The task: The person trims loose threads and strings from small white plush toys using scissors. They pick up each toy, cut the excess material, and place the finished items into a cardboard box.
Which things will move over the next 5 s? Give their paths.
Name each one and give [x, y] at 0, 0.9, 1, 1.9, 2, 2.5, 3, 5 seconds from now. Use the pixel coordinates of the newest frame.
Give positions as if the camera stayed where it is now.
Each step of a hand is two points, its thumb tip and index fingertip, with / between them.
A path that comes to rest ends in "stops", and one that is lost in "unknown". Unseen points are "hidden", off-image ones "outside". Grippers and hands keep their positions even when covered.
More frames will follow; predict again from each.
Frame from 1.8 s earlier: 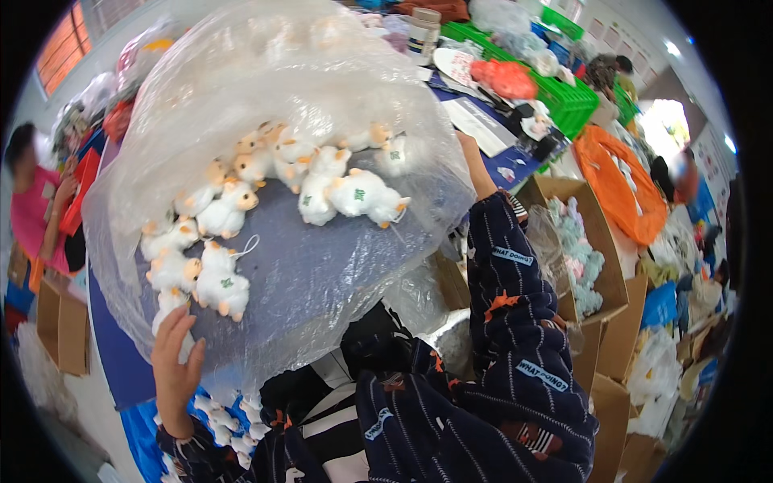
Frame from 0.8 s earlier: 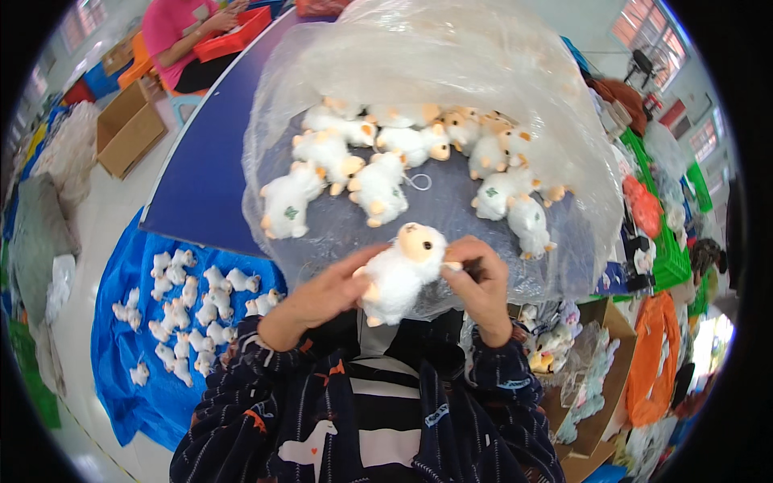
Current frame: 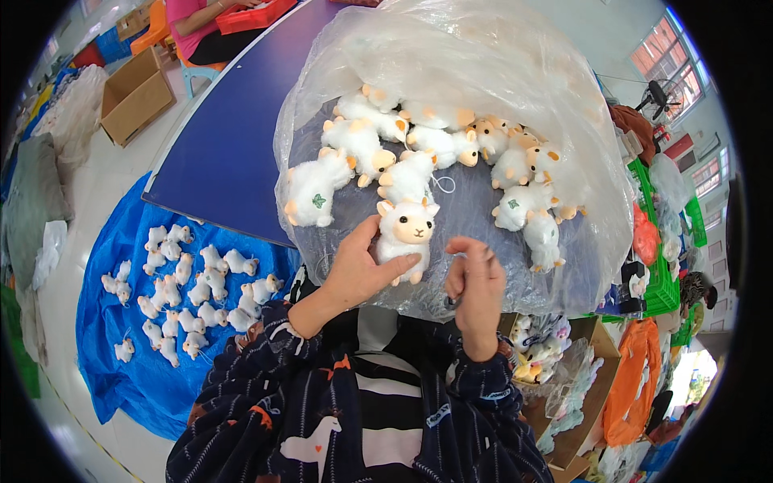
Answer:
white plush lamb: [405, 239] [429, 233] [430, 234] [416, 248] [414, 251] [401, 229] [403, 224] [421, 221]
small thread scissors: [488, 256] [446, 249] [444, 250] [469, 245] [470, 246] [441, 282] [442, 266] [452, 275]
left hand: [415, 261]/[400, 225] [433, 263]/[415, 222] [433, 266]/[414, 226] [413, 271]/[407, 229] [410, 273]/[408, 231] [398, 240]/[398, 211] [401, 237]/[394, 205] [409, 251]/[412, 210]
right hand: [470, 247]/[452, 244] [449, 263]/[458, 239] [448, 264]/[456, 239] [444, 244]/[445, 224] [446, 241]/[443, 234] [420, 279]/[429, 249] [413, 263]/[422, 258] [424, 275]/[425, 280]

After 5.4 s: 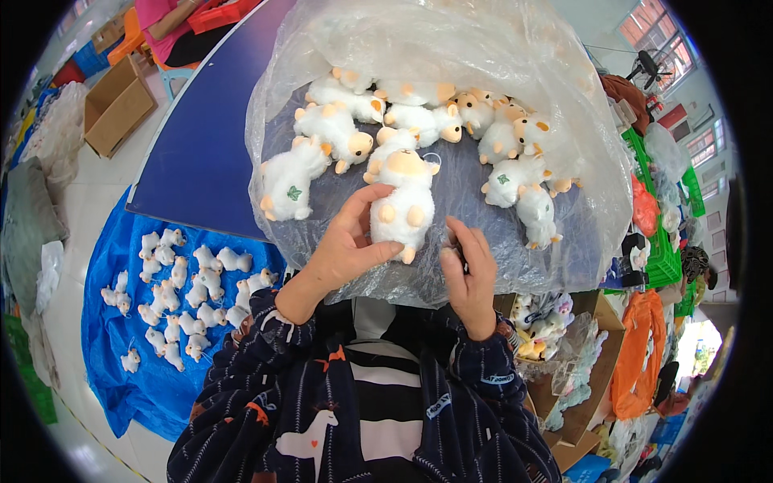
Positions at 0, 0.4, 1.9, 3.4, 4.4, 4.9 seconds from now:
white plush lamb: [403, 205] [404, 205] [396, 196] [398, 196] [403, 196] [419, 208]
small thread scissors: [459, 252] [426, 237] [423, 250] [434, 250] [421, 250] [406, 260]
left hand: [398, 249]/[393, 191] [402, 250]/[393, 191] [399, 247]/[387, 188] [396, 245]/[395, 193] [392, 248]/[388, 197] [390, 253]/[411, 213]
right hand: [440, 251]/[446, 224] [422, 245]/[433, 220] [404, 255]/[413, 239] [413, 258]/[427, 229] [407, 255]/[419, 233] [411, 271]/[417, 256]

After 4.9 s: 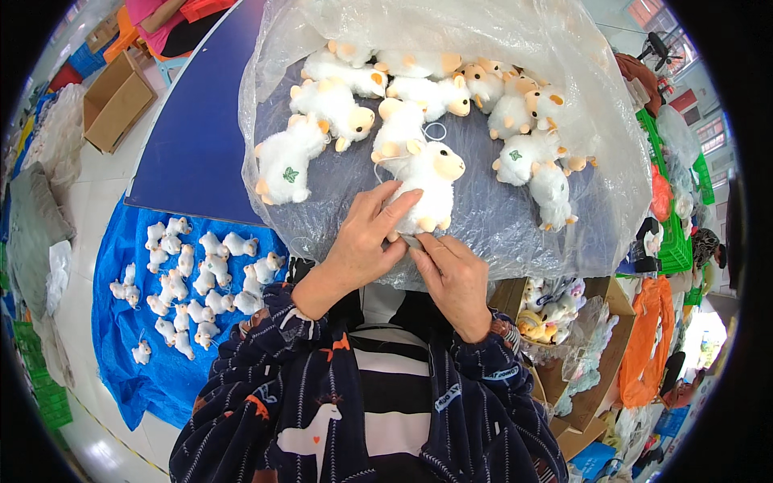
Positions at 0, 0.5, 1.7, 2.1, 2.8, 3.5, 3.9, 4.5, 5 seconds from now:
white plush lamb: [426, 187] [435, 190] [437, 190] [441, 191] [439, 188] [470, 202] [642, 359] hidden hidden
small thread scissors: [413, 243] [418, 243] [418, 241] [421, 237] [458, 255] [503, 231] [542, 253] [593, 283] [544, 401]
left hand: [396, 235]/[417, 193] [404, 239]/[434, 199] [400, 233]/[418, 193] [400, 230]/[417, 192] [417, 230]/[405, 197] [322, 186]/[329, 156] [304, 175]/[285, 124] [303, 161]/[286, 138] [324, 156]/[310, 135]
right hand: [418, 255]/[425, 238] [424, 256]/[429, 239] [418, 249]/[424, 236] [416, 247]/[422, 232] [434, 249]/[443, 232] [489, 233]/[485, 229] [623, 390]/[616, 390] [594, 270]/[579, 260] [545, 397]/[549, 395]

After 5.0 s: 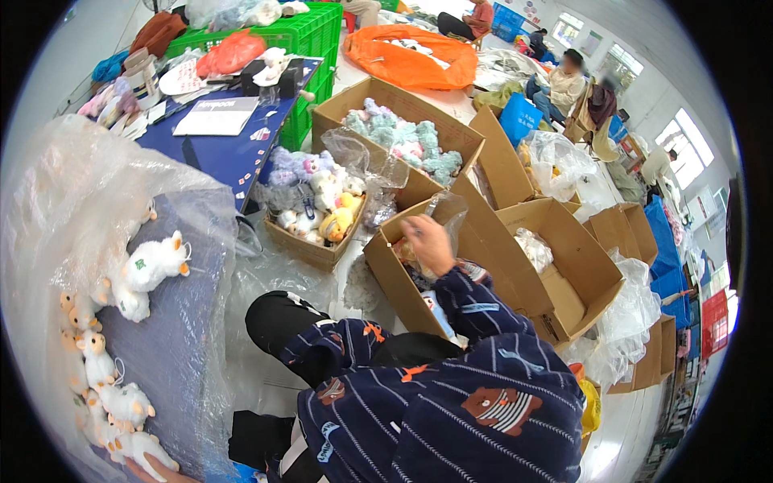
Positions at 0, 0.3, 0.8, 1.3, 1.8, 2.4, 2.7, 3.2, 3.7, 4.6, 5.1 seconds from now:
small thread scissors: [412, 228] [476, 220] [473, 205] [469, 191] [466, 178] hidden hidden hidden hidden [486, 280] [416, 303]
cardboard box of assorted plush toys: [441, 268] [441, 268] [441, 268] [441, 268] [441, 268] [439, 263] [421, 291] [413, 291] stops
cardboard box with white plush toys: [558, 266] [558, 266] [558, 266] [558, 266] [558, 266] [558, 266] [558, 266] [558, 266] [541, 277] [497, 234] [461, 196]
left hand: [149, 453]/[137, 459] [144, 457]/[135, 464] [145, 452]/[128, 466] [128, 381]/[106, 393] [135, 345]/[111, 352] [127, 373]/[105, 383] [129, 368]/[107, 378] [136, 328]/[110, 334] [127, 340]/[102, 345] [126, 373]/[103, 384] [141, 439]/[129, 463]
right hand: [406, 228]/[407, 220] [467, 218]/[464, 221] [423, 181]/[417, 188] [432, 158]/[428, 165] [460, 178]/[466, 182] [393, 291]/[399, 286] [376, 339]/[383, 335] [518, 250]/[526, 255] [506, 290]/[510, 288] [485, 285]/[490, 284] [346, 198]/[345, 195]

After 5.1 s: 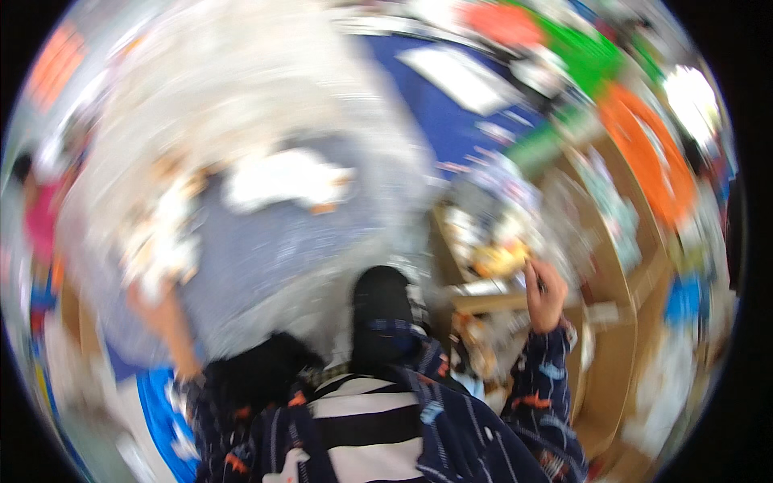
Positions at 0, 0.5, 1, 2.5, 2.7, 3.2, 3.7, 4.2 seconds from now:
white plush lamb: [151, 278] [161, 269] [182, 312] [198, 311] [201, 311] [197, 315] stops
small thread scissors: [480, 394] [295, 289] [222, 329] [228, 293] [234, 293] [244, 306] [236, 331] [238, 311]
left hand: [165, 276]/[136, 279] [180, 291]/[159, 272] [187, 335]/[182, 299] [218, 325]/[190, 306] [220, 323]/[190, 308] [201, 349]/[186, 325] [189, 330]/[182, 333] [194, 346]/[186, 330]
right hand: [528, 267]/[530, 264] [275, 290]/[267, 281] [206, 332]/[195, 305] [208, 305]/[213, 307] [215, 301]/[217, 303] [222, 320]/[224, 308] [219, 334]/[217, 326] [221, 322]/[219, 313]

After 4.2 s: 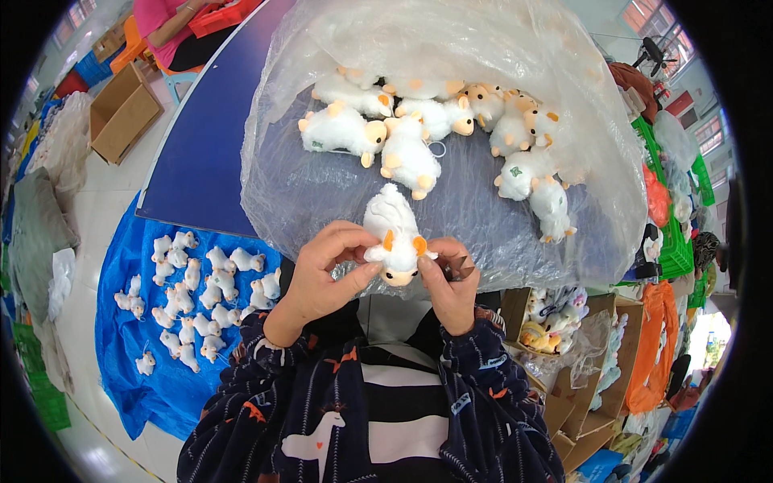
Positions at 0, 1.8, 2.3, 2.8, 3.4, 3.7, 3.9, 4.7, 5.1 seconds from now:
white plush lamb: [394, 235] [408, 232] [406, 219] [416, 231] [403, 198] [406, 203] [405, 205] [402, 205] [401, 199]
small thread scissors: [457, 267] [474, 232] [479, 210] [458, 227] [452, 225] [449, 224] [444, 218] [437, 207] [443, 248]
left hand: [372, 267]/[374, 245] [390, 266]/[386, 213] [406, 238]/[398, 201] [415, 267]/[412, 213] [408, 225]/[381, 167] [410, 231]/[388, 170] [412, 232]/[390, 173] [411, 230]/[387, 171] [406, 216]/[377, 163]
right hand: [419, 263]/[423, 253] [440, 220]/[433, 214] [443, 203]/[445, 191] [419, 245]/[423, 205] [447, 224]/[450, 195] [433, 222]/[448, 195] [434, 220]/[451, 193] [425, 210]/[429, 189] [421, 240]/[437, 210]

